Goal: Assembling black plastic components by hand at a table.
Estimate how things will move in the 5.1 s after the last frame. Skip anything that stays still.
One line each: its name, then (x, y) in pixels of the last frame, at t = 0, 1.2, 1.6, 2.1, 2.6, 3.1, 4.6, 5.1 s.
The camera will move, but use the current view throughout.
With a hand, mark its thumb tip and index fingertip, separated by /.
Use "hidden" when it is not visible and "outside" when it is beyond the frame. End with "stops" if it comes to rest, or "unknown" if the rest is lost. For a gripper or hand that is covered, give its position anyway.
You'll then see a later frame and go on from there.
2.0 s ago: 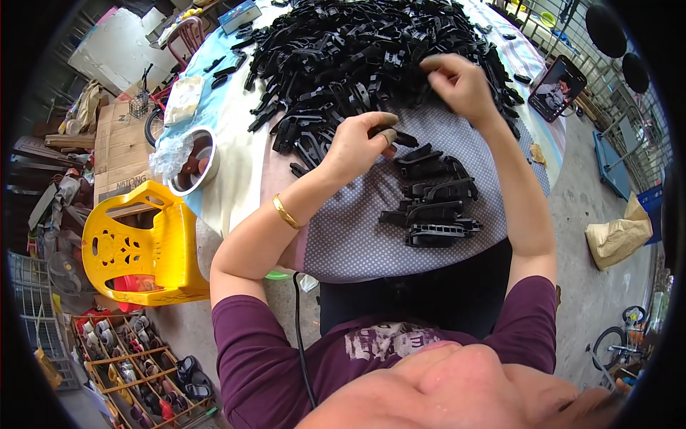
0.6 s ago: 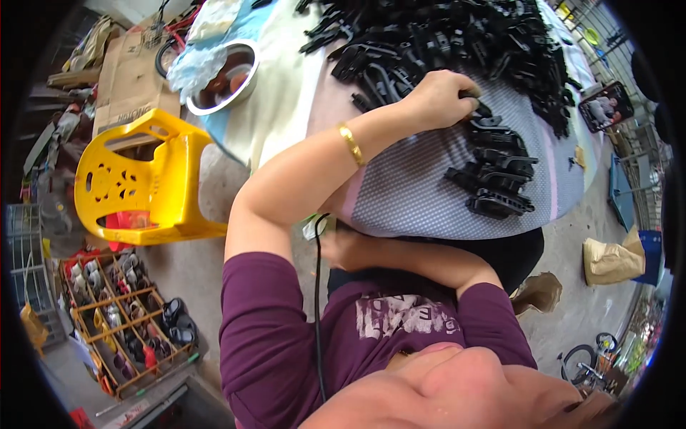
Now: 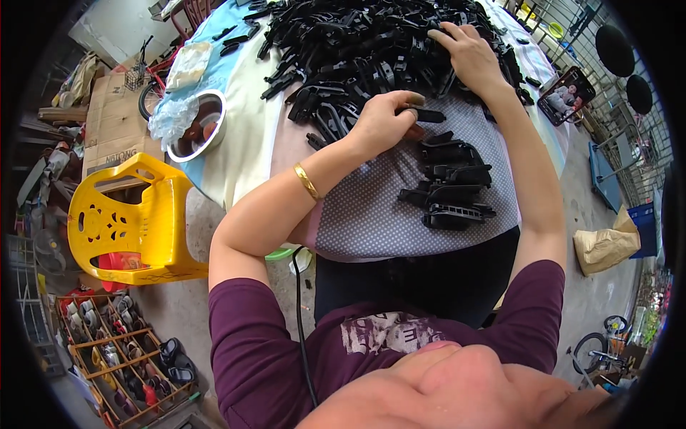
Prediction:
black plastic clip part: (424, 115) (414, 95) (439, 149) hidden hidden hidden hidden hidden
black plastic clip part: hidden hidden hidden hidden (409, 76) (412, 78) (426, 94) (442, 124)
black plastic clip part: hidden hidden hidden (457, 61) (426, 77) (434, 83) (436, 98) (448, 129)
left hand: (410, 114)/(419, 101) (410, 103)/(411, 76) (434, 150)/(438, 138) (439, 91)/(433, 71) (404, 74)/(410, 65) (396, 78)/(409, 74) (420, 99)/(419, 84) (433, 135)/(436, 118)
right hand: (452, 47)/(435, 28) (423, 118)/(416, 94) (476, 56)/(471, 44) (466, 65)/(461, 51) (440, 87)/(431, 60) (432, 93)/(437, 72) (426, 118)/(426, 92) (472, 69)/(466, 53)

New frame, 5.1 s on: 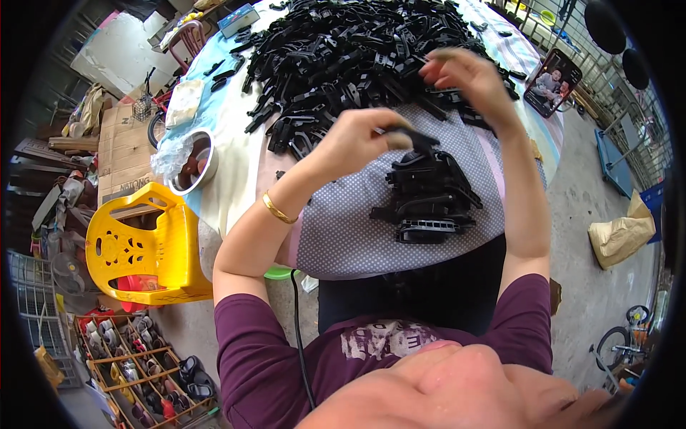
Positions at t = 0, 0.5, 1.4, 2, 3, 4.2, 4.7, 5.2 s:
black plastic clip: hidden hidden (389, 102) (390, 114) (424, 170) hidden hidden hidden
left hand: (404, 149)/(408, 132) (426, 112)/(435, 103) (382, 94)/(393, 102) (387, 128)/(379, 115) (371, 97)/(368, 85) (373, 104)/(363, 74) (373, 94)/(372, 73) (380, 105)/(380, 78)
right hand: (442, 75)/(434, 59) (455, 70)/(455, 56) (398, 108)/(397, 93) (400, 125)/(393, 95) (392, 82)/(376, 61) (379, 100)/(382, 86) (382, 103)/(376, 66) (390, 117)/(380, 91)

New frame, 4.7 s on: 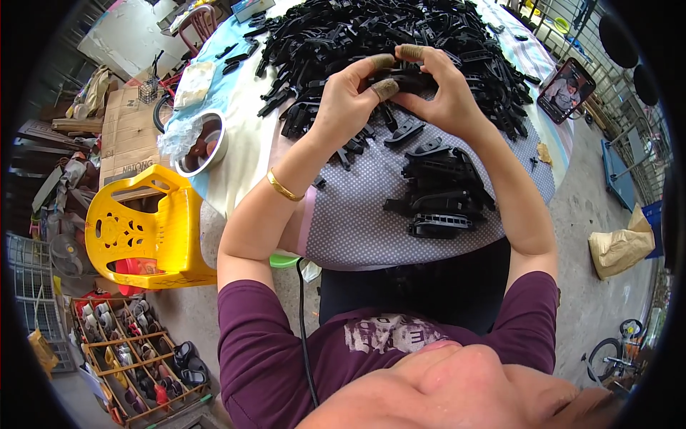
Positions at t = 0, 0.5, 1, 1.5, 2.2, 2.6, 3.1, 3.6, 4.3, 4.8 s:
stack of assembled black plastic clips: (442, 191) (442, 191) (460, 216) (502, 253) hidden hidden hidden hidden hidden hidden
bunch of loose black plastic parts: hidden hidden (333, 134) (333, 134) (405, 117) (423, 102) (403, 136) hidden hidden hidden
black plastic clip part: hidden hidden hidden hidden hidden hidden (389, 94) (363, 61) (391, 105) (401, 100)
left hand: (393, 85)/(392, 64) (400, 97)/(401, 70) (440, 248)/(429, 168) (433, 304)/(483, 279) (402, 156)/(381, 86) (415, 129)/(403, 82) (396, 93)/(393, 82) (352, 65)/(353, 58) (388, 85)/(400, 85) (400, 107)/(401, 94)
right hand: (401, 94)/(397, 58) (408, 109)/(399, 83) (441, 175)/(427, 160) (517, 248)/(493, 221) (427, 128)/(418, 94) (431, 99)/(433, 85) (399, 113)/(400, 71) (392, 122)/(392, 90) (397, 113)/(392, 81) (432, 77)/(433, 59)

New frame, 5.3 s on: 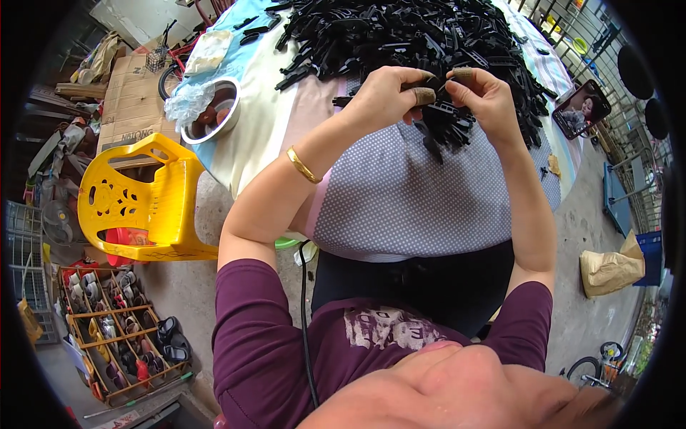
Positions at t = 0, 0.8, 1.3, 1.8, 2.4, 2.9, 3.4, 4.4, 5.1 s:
black plastic clip part: (439, 85) (366, 108) (196, 226) hidden hidden hidden hidden hidden hidden
black plastic clip: hidden hidden hidden hidden (478, 66) (437, 97) (425, 99) (440, 212) (440, 212)
left hand: (429, 97)/(431, 86) (422, 87)/(421, 73) (426, 79)/(423, 58) (404, 68)/(406, 49) (422, 139)/(440, 130) (420, 96)/(422, 93) (428, 106)/(427, 96) (412, 151)/(409, 128) (392, 118)/(390, 96)
right hand: (445, 86)/(444, 77) (378, 111)/(367, 89) (204, 202)/(190, 199) (430, 99)/(429, 79) (475, 70)/(467, 46) (448, 105)/(444, 81) (436, 110)/(434, 91) (403, 105)/(393, 81) (440, 93)/(431, 76)

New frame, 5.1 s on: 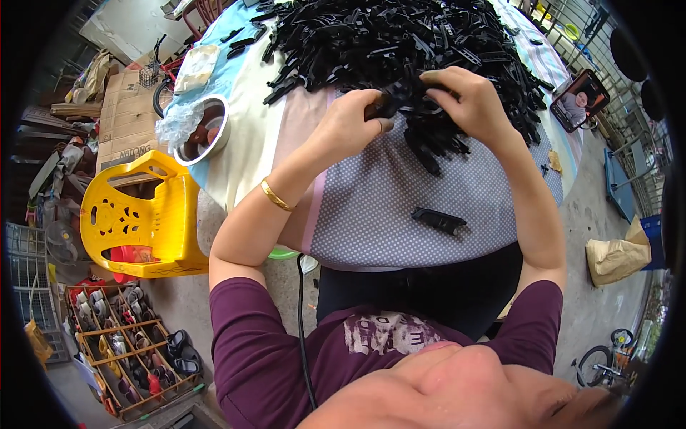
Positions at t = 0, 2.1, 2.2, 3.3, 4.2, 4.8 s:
black plastic clip: (383, 107) (420, 140) (428, 156) (430, 206) stops
black plastic clip: hidden hidden hidden (400, 106) (415, 112) (426, 191)
left hand: (385, 126)/(382, 103) (414, 134)/(417, 93) (417, 158)/(428, 123) (389, 117)/(396, 104) (401, 122)/(408, 99) (420, 149)/(440, 125)
right hand: (433, 96)/(423, 79) (432, 86)/(419, 74) (423, 95)/(413, 82) (421, 112)/(415, 96) (416, 130)/(411, 108) (443, 19)/(454, 7)

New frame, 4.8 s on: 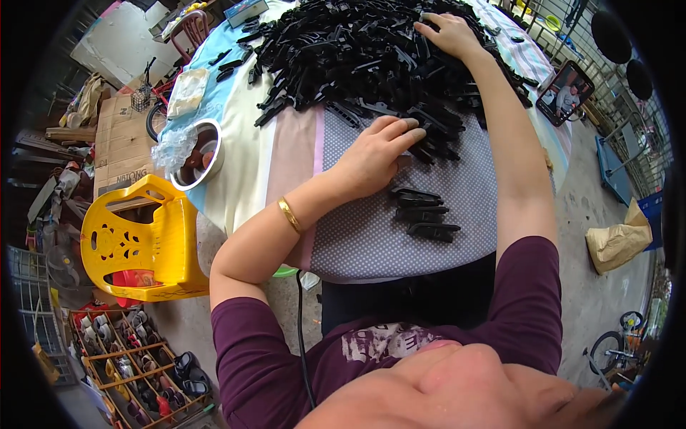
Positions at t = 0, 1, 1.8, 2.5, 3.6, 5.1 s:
short black plastic piece: hidden (461, 44) (254, 174) stops
black plastic clip: hidden hidden (407, 137) (397, 124) (400, 128) (427, 199)
left hand: (406, 159)/(425, 133) (410, 158)/(420, 142) (405, 152)/(408, 128) (382, 115)/(397, 118) (391, 140)/(398, 110) (383, 132)/(398, 125)
right hand: (420, 25)/(430, 12) (463, 35)/(453, 30) (420, 66)/(414, 52) (413, 122)/(406, 110) (414, 143)/(412, 121) (457, 111)/(453, 89)

